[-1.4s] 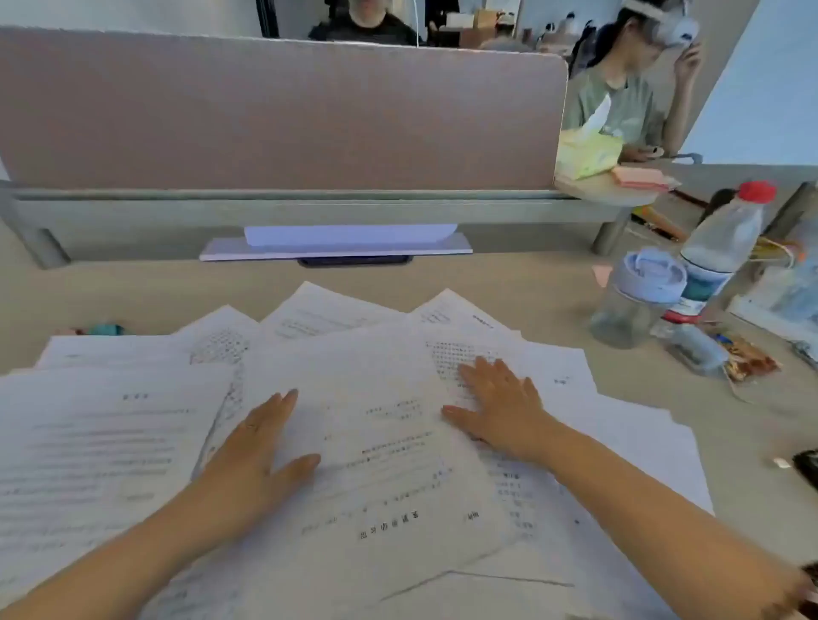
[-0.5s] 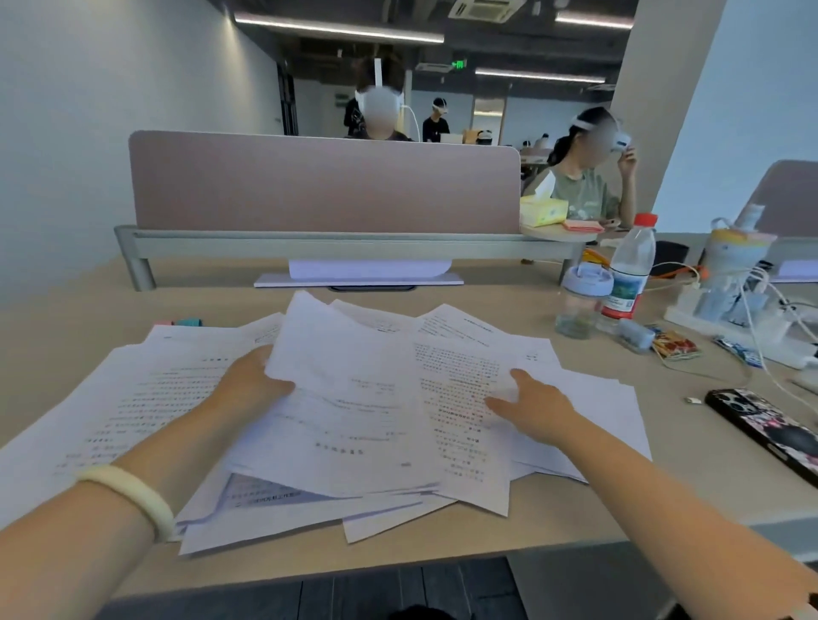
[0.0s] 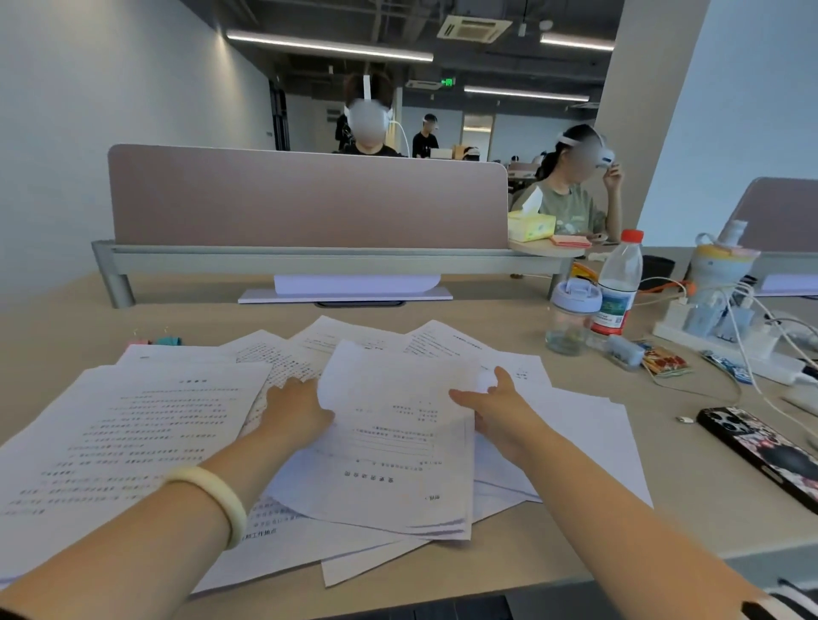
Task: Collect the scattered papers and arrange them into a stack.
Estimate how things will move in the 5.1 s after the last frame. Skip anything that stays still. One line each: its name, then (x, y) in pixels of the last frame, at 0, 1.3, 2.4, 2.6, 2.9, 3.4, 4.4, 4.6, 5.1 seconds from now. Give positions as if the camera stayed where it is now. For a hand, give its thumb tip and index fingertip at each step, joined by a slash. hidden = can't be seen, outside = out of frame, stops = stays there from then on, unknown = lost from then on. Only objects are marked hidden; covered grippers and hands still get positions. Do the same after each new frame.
stack of printed white papers: (387, 435) (151, 464) (289, 333) (288, 312) (308, 324) (390, 379) (438, 417) (507, 448) (505, 400)
left hand: (329, 407)/(319, 384) (82, 443)/(53, 427) (212, 315)/(192, 301) (203, 292)/(204, 287) (233, 361)/(229, 352) (314, 363)/(322, 350) (368, 395)/(377, 393) (429, 420)/(432, 434) (440, 407)/(395, 384)
right hand: (451, 390)/(495, 367) (208, 415)/(282, 373) (339, 300)/(347, 276) (353, 288)/(354, 264) (359, 354)/(355, 329) (468, 368)/(465, 358) (588, 423)/(603, 429) (588, 419)/(580, 433) (567, 404)/(555, 380)

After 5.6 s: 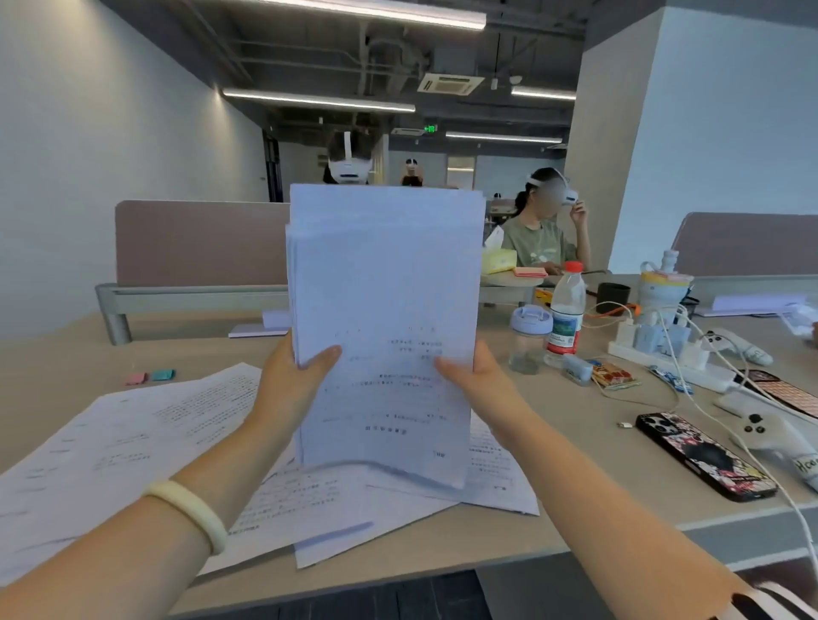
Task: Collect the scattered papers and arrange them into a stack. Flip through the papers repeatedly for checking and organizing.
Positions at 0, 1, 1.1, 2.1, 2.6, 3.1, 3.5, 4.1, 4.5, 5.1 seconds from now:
stack of printed white papers: (386, 332) (264, 387) (254, 411) (243, 430) (249, 485) (272, 451) (271, 347) (261, 325) (231, 347) (154, 453)
left hand: (338, 341)/(329, 320) (213, 396)/(213, 381) (205, 415)/(193, 407) (180, 413)/(159, 386) (208, 443)/(179, 433) (212, 414)/(211, 398) (211, 318)/(193, 301) (202, 314)/(199, 312) (160, 350)/(160, 337) (80, 443)/(71, 431)
right hand: (435, 353)/(442, 330) (315, 356)/(314, 344) (296, 367)/(298, 356) (301, 406)/(310, 376) (294, 429)/(340, 397) (330, 407)/(326, 394) (316, 304)/(327, 285) (321, 308)/(318, 307) (293, 345)/(292, 330) (204, 424)/(227, 410)

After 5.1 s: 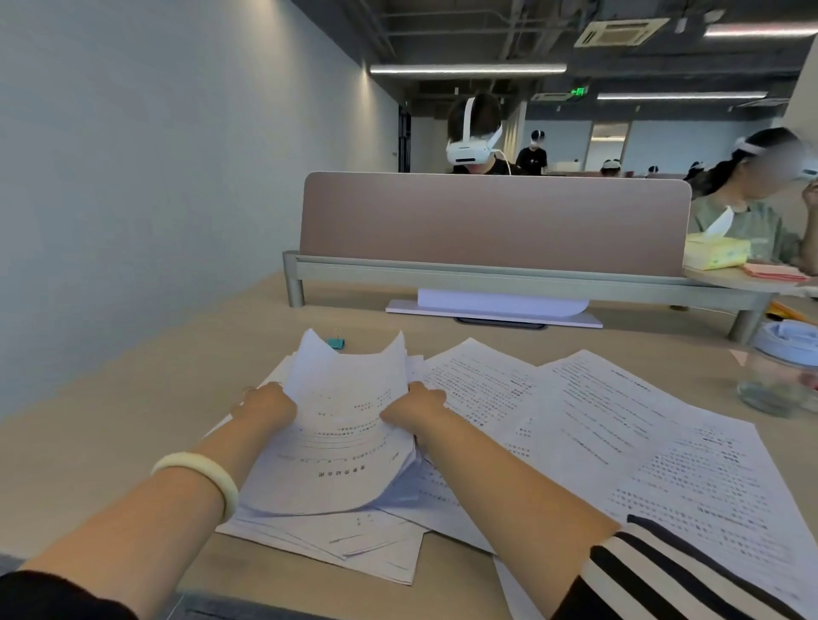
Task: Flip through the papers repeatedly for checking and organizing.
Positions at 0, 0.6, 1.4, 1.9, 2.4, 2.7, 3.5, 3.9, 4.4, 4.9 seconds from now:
stack of printed white papers: (340, 424) (409, 350) (474, 431) (470, 432) (464, 469) (487, 481) (430, 479) (423, 448) (489, 466) (464, 455)
left hand: (283, 402)/(274, 387) (355, 331)/(343, 296) (426, 392)/(415, 393) (427, 378)/(423, 380) (396, 433)/(399, 427) (436, 443)/(417, 434) (402, 414)/(400, 403) (392, 391)/(376, 380) (433, 428)/(422, 425) (415, 391)/(385, 395)
right hand: (387, 406)/(403, 393) (485, 373)/(518, 342) (557, 425)/(572, 419) (556, 430)/(574, 394) (561, 429)/(573, 429) (564, 445)/(579, 436) (566, 409)/(586, 415) (579, 404)/(588, 414) (551, 431)/(552, 429) (545, 453)/(535, 430)

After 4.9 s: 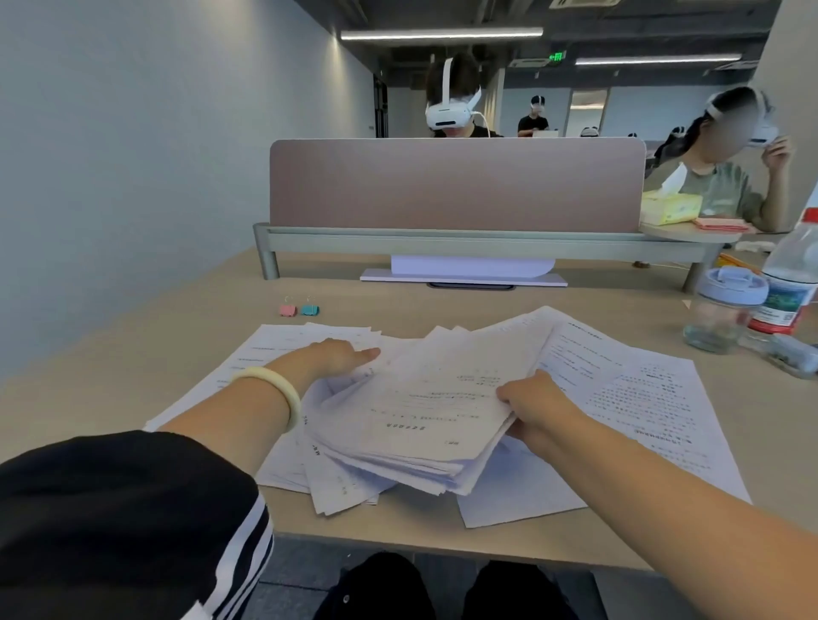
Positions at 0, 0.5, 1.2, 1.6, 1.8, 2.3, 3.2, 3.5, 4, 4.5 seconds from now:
stack of printed white papers: (428, 399) (426, 435) (494, 246) (509, 279) (508, 256) (504, 285) (507, 292) (501, 253) (487, 286) (484, 286)
left hand: (382, 345)/(356, 353) (392, 388)/(380, 381) (428, 249)/(414, 220) (448, 197)/(449, 187) (445, 178)/(441, 165) (458, 281)/(452, 270) (474, 281)/(460, 276) (459, 267)/(447, 249) (460, 313)/(452, 299) (454, 306)/(447, 297)
right hand: (500, 391)/(493, 373) (481, 411)/(523, 372) (569, 236)/(576, 220) (588, 211)/(587, 191) (592, 191)/(593, 178) (563, 212)/(612, 175) (604, 185)/(592, 178) (561, 235)/(560, 222) (538, 300)/(535, 286) (544, 307)/(542, 293)

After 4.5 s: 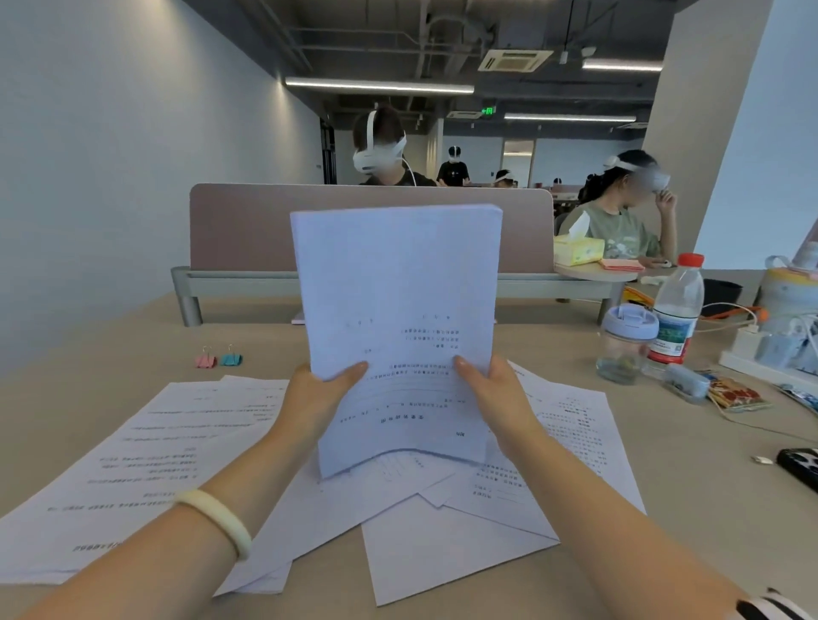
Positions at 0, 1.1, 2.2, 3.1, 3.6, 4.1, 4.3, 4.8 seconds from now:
stack of printed white papers: (399, 335) (335, 470) (463, 429) (533, 430) (478, 291) (458, 341) stops
left hand: (367, 357)/(360, 348) (321, 429)/(324, 412) (428, 391)/(420, 385) (442, 412)/(424, 395) (407, 286)/(402, 267) (411, 301)/(395, 272) (426, 346)/(414, 330) (423, 345)/(422, 332)
right hand: (457, 354)/(457, 339) (461, 469)/(474, 426) (586, 417)/(619, 401) (569, 388)/(575, 359) (545, 276)/(556, 247) (513, 266)/(534, 244) (516, 241)/(571, 193) (336, 231)/(349, 194)

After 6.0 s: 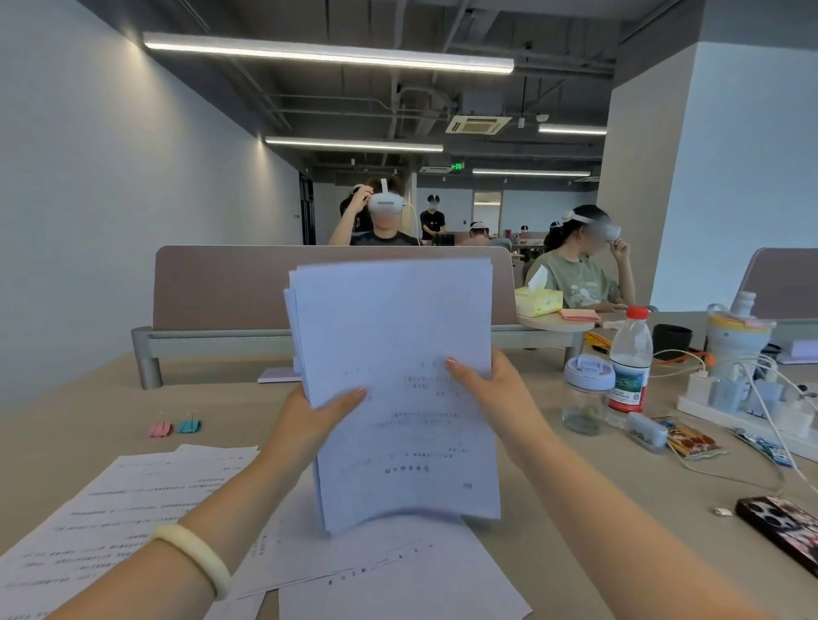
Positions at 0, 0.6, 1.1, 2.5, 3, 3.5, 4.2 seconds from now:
stack of printed white papers: (399, 390) (413, 410) (400, 395) (467, 530) (555, 413) (323, 464) (140, 553)
left hand: (362, 386)/(354, 370) (370, 405)/(368, 388) (351, 412)/(352, 398) (318, 535)/(309, 499) (345, 544)/(331, 509) (236, 472)/(250, 484) (87, 546)/(70, 546)
right hand: (449, 358)/(451, 345) (462, 390)/(467, 373) (458, 395)/(462, 380) (499, 489)/(497, 467) (614, 381)/(606, 351) (377, 448)/(374, 433) (215, 502)/(237, 477)

